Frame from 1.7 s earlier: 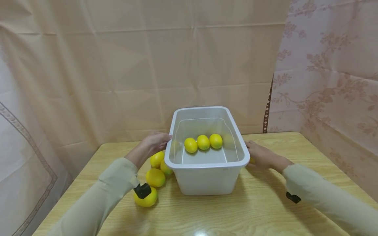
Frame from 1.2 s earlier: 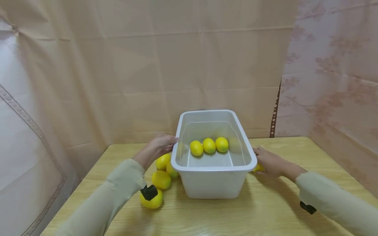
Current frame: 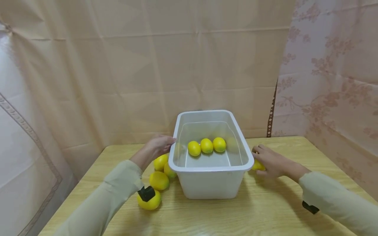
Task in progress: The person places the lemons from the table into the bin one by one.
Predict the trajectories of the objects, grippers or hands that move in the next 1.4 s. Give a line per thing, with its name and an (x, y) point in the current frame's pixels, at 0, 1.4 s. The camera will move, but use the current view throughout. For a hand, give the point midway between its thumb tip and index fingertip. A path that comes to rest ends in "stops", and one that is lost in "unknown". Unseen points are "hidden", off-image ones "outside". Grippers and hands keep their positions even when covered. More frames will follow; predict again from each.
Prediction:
yellow lemon: (258, 165) (259, 149)
right hand: (251, 163) (254, 150)

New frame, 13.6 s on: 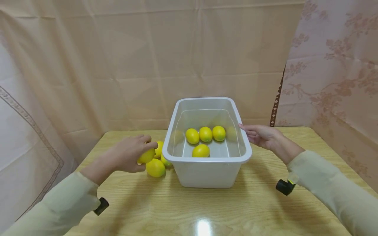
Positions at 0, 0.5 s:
yellow lemon: (145, 155) (148, 145)
left hand: (151, 157) (153, 149)

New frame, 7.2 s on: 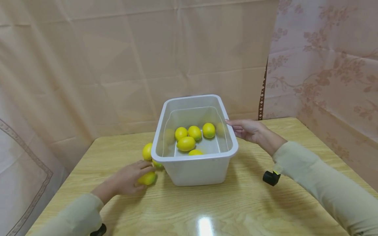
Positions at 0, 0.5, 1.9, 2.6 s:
yellow lemon: (147, 178) (147, 178) (141, 171) (140, 168)
left hand: (152, 176) (153, 178) (146, 172) (145, 170)

